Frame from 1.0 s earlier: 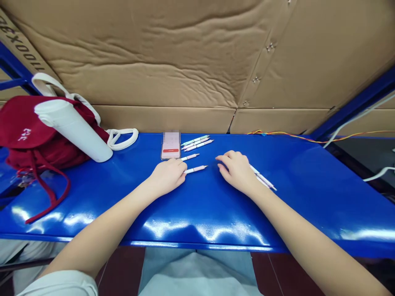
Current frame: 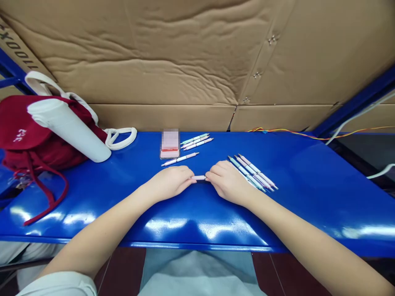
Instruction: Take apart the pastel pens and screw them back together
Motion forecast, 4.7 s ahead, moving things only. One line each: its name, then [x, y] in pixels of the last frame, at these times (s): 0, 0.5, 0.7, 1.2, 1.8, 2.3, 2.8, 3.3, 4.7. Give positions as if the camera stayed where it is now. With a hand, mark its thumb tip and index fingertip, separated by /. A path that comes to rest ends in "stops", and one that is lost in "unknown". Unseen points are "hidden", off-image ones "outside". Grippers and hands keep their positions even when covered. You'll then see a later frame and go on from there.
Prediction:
pastel pink pen: [196, 178] [195, 176] [196, 176] [196, 176] [196, 176] [187, 171] [189, 177] [189, 176] [191, 174]
small metal pen tip: hidden hidden hidden hidden hidden [212, 170] [202, 178] [202, 181] [207, 182]
left hand: [194, 180]/[192, 181] [195, 179]/[192, 178] [195, 179]/[194, 177] [195, 180]/[194, 178] [195, 179]/[194, 177] [190, 173]/[186, 173] [198, 179]/[196, 174] [198, 181]/[197, 180] [190, 176]/[188, 174]
right hand: [208, 177]/[207, 181] [206, 178]/[202, 175] [207, 176]/[206, 178] [206, 178]/[204, 178] [206, 176]/[204, 177] [213, 171]/[213, 172] [202, 180]/[202, 179] [206, 179]/[205, 178] [209, 172]/[208, 172]

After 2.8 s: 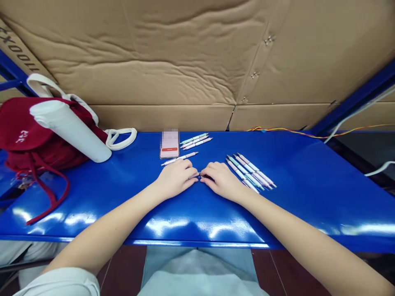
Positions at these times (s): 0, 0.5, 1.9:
left hand: [197, 178]/[195, 173] [198, 179]/[196, 179] [189, 175]/[187, 173]
right hand: [202, 178]/[201, 178] [206, 178]/[204, 177] [208, 170]/[207, 171]

